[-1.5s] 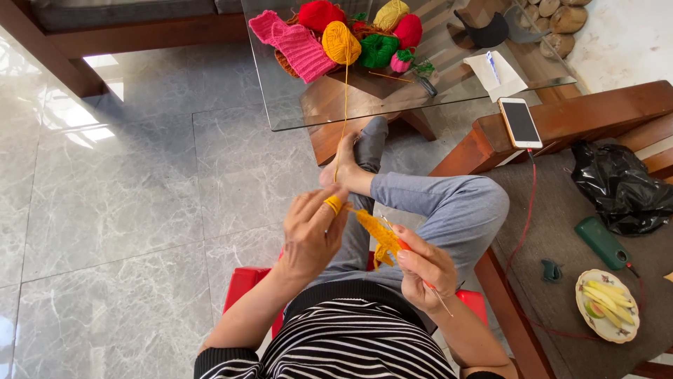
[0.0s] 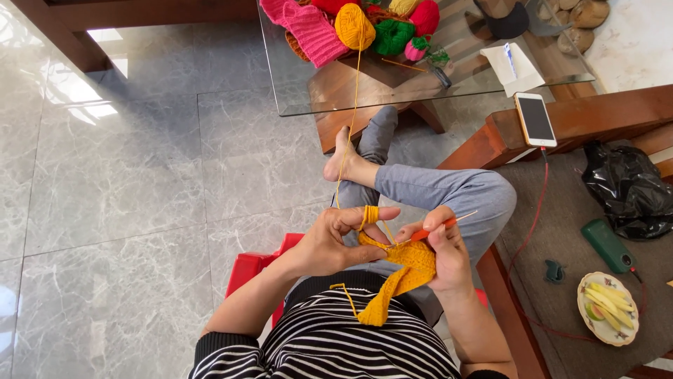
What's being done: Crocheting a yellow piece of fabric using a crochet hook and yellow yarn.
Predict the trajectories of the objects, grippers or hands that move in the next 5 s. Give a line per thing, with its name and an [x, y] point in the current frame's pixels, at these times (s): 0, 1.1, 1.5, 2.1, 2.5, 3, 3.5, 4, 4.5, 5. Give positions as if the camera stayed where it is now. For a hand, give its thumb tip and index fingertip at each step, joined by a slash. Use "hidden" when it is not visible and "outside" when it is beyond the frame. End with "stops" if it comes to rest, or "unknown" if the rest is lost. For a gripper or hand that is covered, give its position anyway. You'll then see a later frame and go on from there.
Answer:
orange-handled crochet hook: [433, 228] [442, 250] [443, 236] [445, 251] [444, 258] [449, 263] [431, 280] [450, 246] [447, 260] [438, 262]
yellow crocheted piece: [404, 265] [397, 260] [401, 262] [400, 263] [400, 260] [404, 260] [391, 249] [404, 262] [400, 260] [400, 257]
left hand: [387, 256]/[397, 214] [378, 240]/[388, 230] [380, 246]/[388, 241] [378, 244]/[386, 237] [377, 240]/[387, 225] [382, 237]/[390, 217] [378, 236]/[385, 216] [386, 246]/[392, 225] [385, 246]/[388, 225] [380, 236]/[387, 237]
right hand: [440, 228]/[432, 229] [433, 248]/[427, 245] [440, 236]/[431, 233] [435, 249]/[427, 245] [430, 256]/[423, 250] [433, 260]/[427, 253] [413, 273]/[412, 264] [446, 245]/[438, 243] [430, 257]/[424, 252] [419, 258]/[414, 253]

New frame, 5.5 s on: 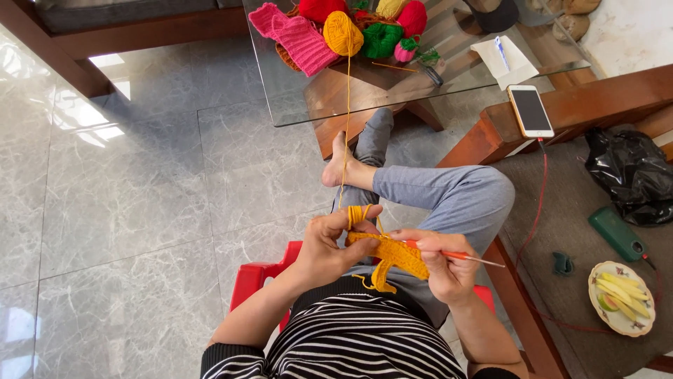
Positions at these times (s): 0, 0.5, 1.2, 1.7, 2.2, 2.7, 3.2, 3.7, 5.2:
orange-handled crochet hook: [442, 252] [428, 245] [428, 235] [434, 247] [436, 249] [424, 266] [405, 264] [422, 255] [408, 269]
yellow crocheted piece: [395, 256] [393, 256] [395, 259] [393, 256] [393, 253] [389, 242] [392, 234] [386, 230] [383, 242]
left hand: [379, 242]/[381, 213] [381, 243]/[379, 214] [382, 249]/[382, 226] [376, 242]/[376, 224] [377, 237]/[377, 221] [378, 229]/[373, 222] [388, 238]/[379, 201] [381, 240]/[362, 237] [371, 223]/[374, 213]
right hand: [427, 250]/[419, 246] [411, 247]/[404, 240] [425, 234]/[417, 234] [422, 244]/[418, 241] [422, 247]/[418, 243] [406, 259]/[409, 249] [387, 255]/[392, 247] [400, 246]/[400, 235] [396, 263]/[393, 255]

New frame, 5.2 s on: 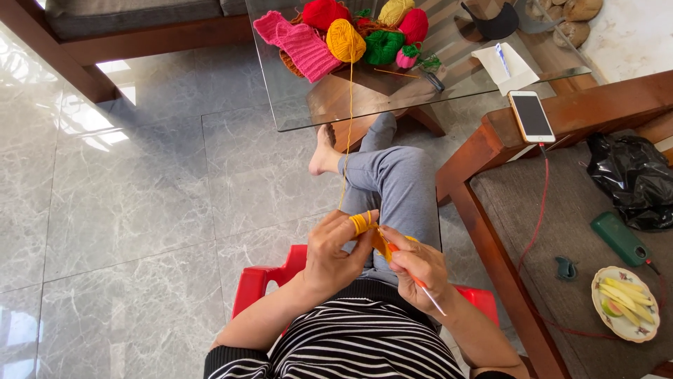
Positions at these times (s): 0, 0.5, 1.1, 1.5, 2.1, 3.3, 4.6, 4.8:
orange-handled crochet hook: [410, 272] [427, 266] [434, 249] [431, 240] [417, 248] [441, 234] [442, 251] [441, 257]
left hand: [374, 226]/[376, 216] [373, 228]/[377, 214] [393, 244]/[388, 213] [395, 241]/[381, 195] [394, 245]/[382, 201] [390, 244]/[387, 210] [389, 241]/[385, 214] [393, 246]/[387, 210]
right hand: [398, 265]/[395, 258] [414, 263]/[413, 258] [420, 249]/[414, 238] [426, 241]/[420, 237] [406, 245]/[403, 243] [442, 236]/[430, 234] [425, 250]/[419, 243] [422, 259]/[415, 249]

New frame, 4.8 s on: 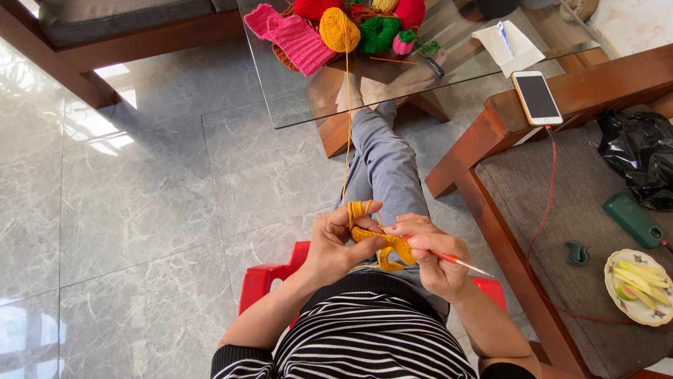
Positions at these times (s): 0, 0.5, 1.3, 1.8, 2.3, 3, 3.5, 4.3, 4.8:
orange-handled crochet hook: [437, 254] [440, 239] [415, 272] [396, 261] [406, 261] [427, 236] [422, 226] [424, 224] [417, 228]
yellow crocheted piece: [390, 245] [387, 249] [379, 237] [376, 237] [371, 239] [383, 253] [390, 256] [395, 252] [391, 246]
left hand: [390, 243]/[382, 207] [385, 243]/[378, 212] [378, 229]/[370, 215] [383, 230]/[369, 197] [376, 232]/[366, 203] [380, 242]/[368, 230] [381, 257]/[371, 187] [383, 242]/[353, 185] [395, 237]/[356, 192]
right hand: [418, 256]/[411, 246] [432, 242]/[420, 239] [391, 264]/[390, 253] [379, 252]/[377, 245] [387, 255]/[383, 245] [419, 238]/[413, 237] [416, 227]/[410, 227] [423, 226]/[413, 224] [412, 227]/[403, 224]

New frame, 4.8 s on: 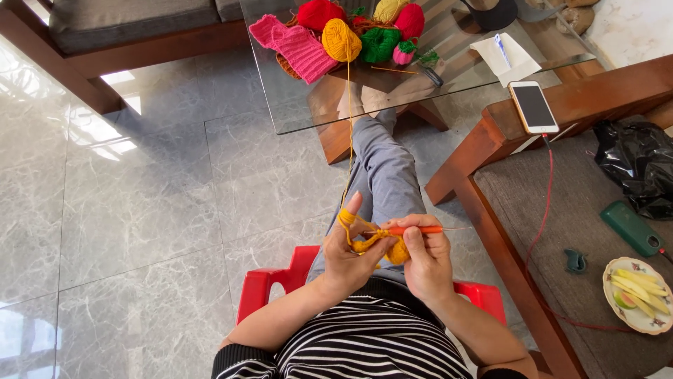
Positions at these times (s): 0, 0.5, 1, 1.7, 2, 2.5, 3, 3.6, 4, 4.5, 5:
orange-handled crochet hook: [416, 230] [424, 239] [413, 261] [422, 254] [435, 256] [431, 275] [431, 247] [434, 246] [425, 253] [433, 254] [416, 267]
yellow crocheted piece: [391, 247] [388, 249] [375, 246] [385, 259] [390, 259] [385, 258] [392, 267] [399, 273] [394, 277] [398, 279] [382, 261]
left hand: [396, 238]/[357, 194] [388, 249]/[367, 185] [390, 251]/[357, 179] [385, 262]/[370, 189] [381, 262]/[375, 197] [375, 254]/[380, 214] [381, 262]/[383, 210] [363, 241]/[345, 253] [375, 281]/[330, 168] [352, 276]/[367, 220] [383, 249]/[352, 194]
right hand: [412, 228]/[403, 226] [413, 238]/[405, 235] [392, 258]/[388, 256] [410, 254]/[402, 249] [422, 256]/[414, 249] [409, 273]/[407, 265] [420, 251]/[414, 248] [428, 250]/[422, 248] [411, 259]/[405, 256] [421, 260]/[416, 257] [401, 266]/[394, 259]

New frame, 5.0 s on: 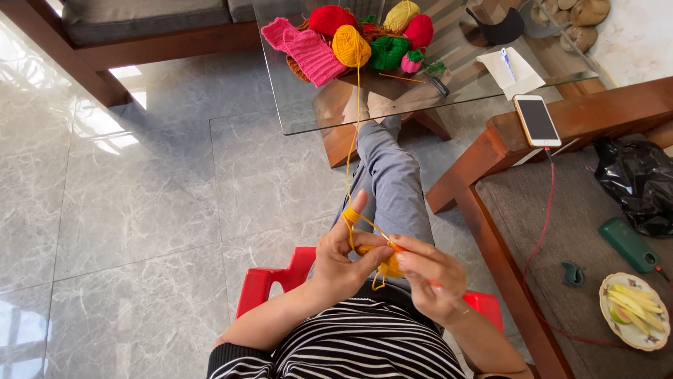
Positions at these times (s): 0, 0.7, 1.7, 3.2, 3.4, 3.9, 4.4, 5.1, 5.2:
orange-handled crochet hook: [421, 268] [430, 267] [441, 282] [431, 246] [420, 242] [428, 262] [436, 240] [442, 255] [439, 261]
yellow crocheted piece: [387, 261] [385, 262] [367, 279] [387, 259] [386, 260] [387, 249] [398, 262] stops
left hand: [389, 249]/[360, 193] [380, 254]/[378, 195] [374, 273]/[395, 231] [389, 254]/[385, 214] [404, 253]/[391, 205] [388, 251]/[386, 208] [390, 261]/[391, 226] [384, 254]/[390, 239] [383, 253]/[391, 239]
right hand: [406, 267]/[399, 259] [414, 265]/[409, 264] [426, 280]/[417, 277] [419, 247]/[414, 245] [411, 243]/[403, 237] [405, 254]/[405, 243] [434, 241]/[426, 239] [424, 253]/[420, 251] [414, 259]/[412, 254]

